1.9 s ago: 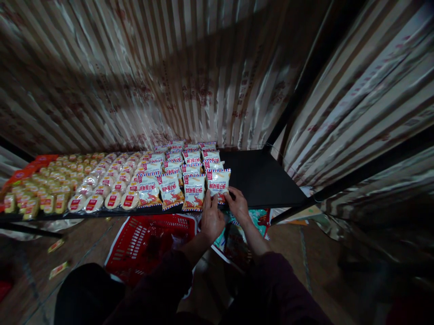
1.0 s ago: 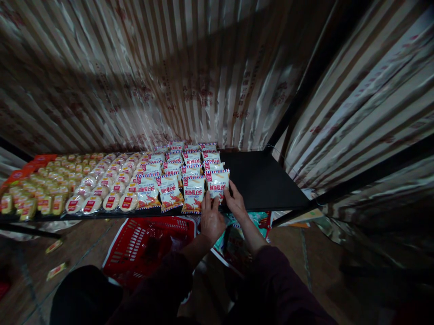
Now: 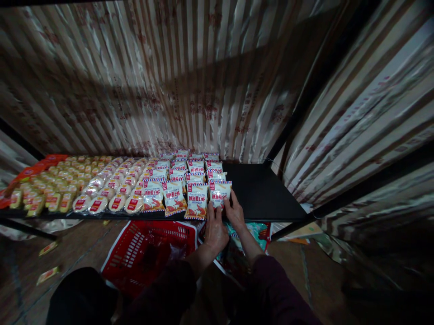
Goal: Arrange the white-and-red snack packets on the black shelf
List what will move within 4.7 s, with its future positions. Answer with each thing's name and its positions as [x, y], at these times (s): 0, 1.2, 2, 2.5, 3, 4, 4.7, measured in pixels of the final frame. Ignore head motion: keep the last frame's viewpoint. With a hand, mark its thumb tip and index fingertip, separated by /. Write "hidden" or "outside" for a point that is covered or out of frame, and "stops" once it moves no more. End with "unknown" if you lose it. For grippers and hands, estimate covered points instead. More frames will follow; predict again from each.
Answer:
left hand: [220, 228]/[220, 207] [226, 235]/[221, 213] [182, 258]/[187, 247] unknown
right hand: [226, 196]/[230, 189] [224, 202]/[230, 192] [182, 237]/[180, 228] [171, 273]/[165, 277] [167, 262]/[161, 265] [169, 188]/[172, 179] [174, 165]/[176, 162]

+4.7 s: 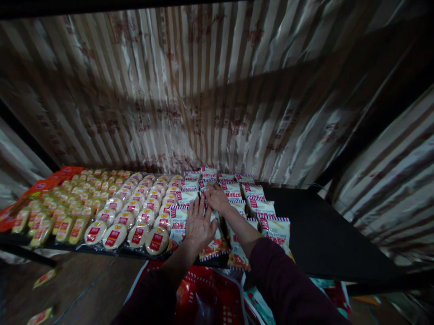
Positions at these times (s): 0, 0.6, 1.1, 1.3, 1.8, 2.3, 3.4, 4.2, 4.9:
left hand: [216, 221]/[212, 205] [213, 219]/[210, 207] [251, 251]/[249, 227] [264, 264]/[260, 236] [261, 262]/[260, 229] [253, 259]/[254, 228] [239, 247]/[236, 224] [219, 243]/[219, 223] [220, 240]/[219, 220]
right hand: [206, 189]/[206, 184] [204, 188]/[205, 184] [239, 182]/[236, 175] [238, 182]/[235, 177] [224, 179]/[225, 176] [220, 180]/[222, 181] [225, 181]/[220, 177] [214, 191]/[211, 193] [222, 203]/[209, 195]

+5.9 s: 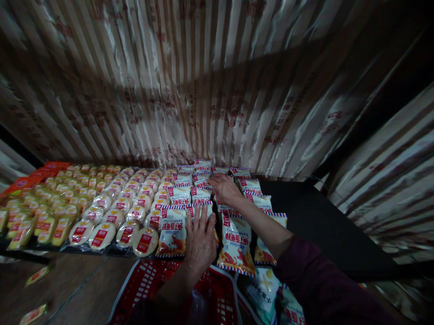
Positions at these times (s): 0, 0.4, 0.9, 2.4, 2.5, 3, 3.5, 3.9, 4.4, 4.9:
left hand: [214, 234]/[215, 215] [215, 236]/[216, 216] [215, 235]/[216, 216] [235, 255]/[234, 232] [234, 254]/[233, 231] [236, 250]/[235, 228] [235, 251]/[235, 229] [233, 249]/[234, 227] [243, 249]/[242, 229] [248, 234]/[242, 211]
right hand: [213, 190]/[206, 183] [203, 188]/[206, 186] [202, 187]/[203, 182] [245, 246]/[244, 228] [243, 243]/[242, 226] [239, 225]/[245, 211] [235, 203]/[241, 195] [233, 204]/[239, 194] [231, 195]/[236, 186] [229, 186]/[234, 176]

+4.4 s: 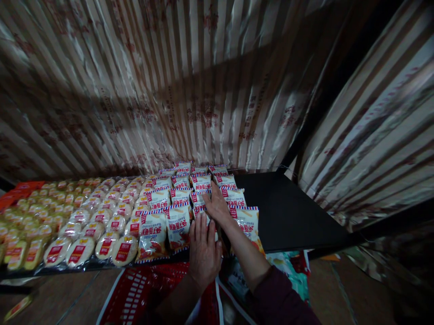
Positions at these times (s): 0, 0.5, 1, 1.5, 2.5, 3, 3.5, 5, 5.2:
left hand: [216, 241]/[215, 222] [220, 226]/[214, 206] [219, 218]/[212, 198] [219, 217]/[212, 198] [216, 179]/[211, 173] [219, 178]/[214, 171] [257, 239]/[253, 214] [248, 209]/[241, 194] [237, 194]/[232, 183]
right hand: [205, 192]/[211, 183] [203, 184]/[209, 174] [203, 179]/[207, 174] [203, 181]/[206, 173] [223, 193]/[223, 184] [232, 186]/[231, 178] [266, 195]/[254, 189] [248, 184]/[241, 181] [237, 183]/[235, 176]

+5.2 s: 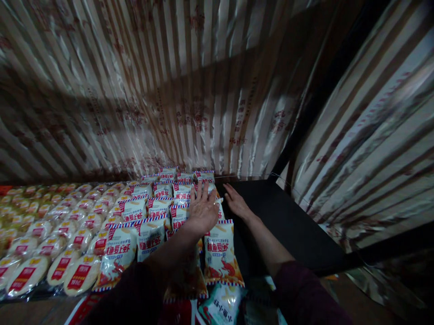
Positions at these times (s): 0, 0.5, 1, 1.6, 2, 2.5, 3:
white-and-red snack packet: [221, 252] [221, 252] [221, 252] [221, 252] [221, 252] [215, 253] [212, 250]
left hand: [219, 204]/[216, 191] [211, 196]/[208, 186] [207, 193]/[202, 182] [202, 192]/[199, 181] [196, 207]/[192, 189] [195, 260]/[191, 233] [194, 262]/[190, 235]
right hand: [222, 191]/[221, 183] [211, 176]/[205, 178] [209, 179]/[208, 175] [202, 188]/[202, 180] [212, 193]/[213, 179] [203, 219]/[204, 202] [211, 231]/[214, 210]

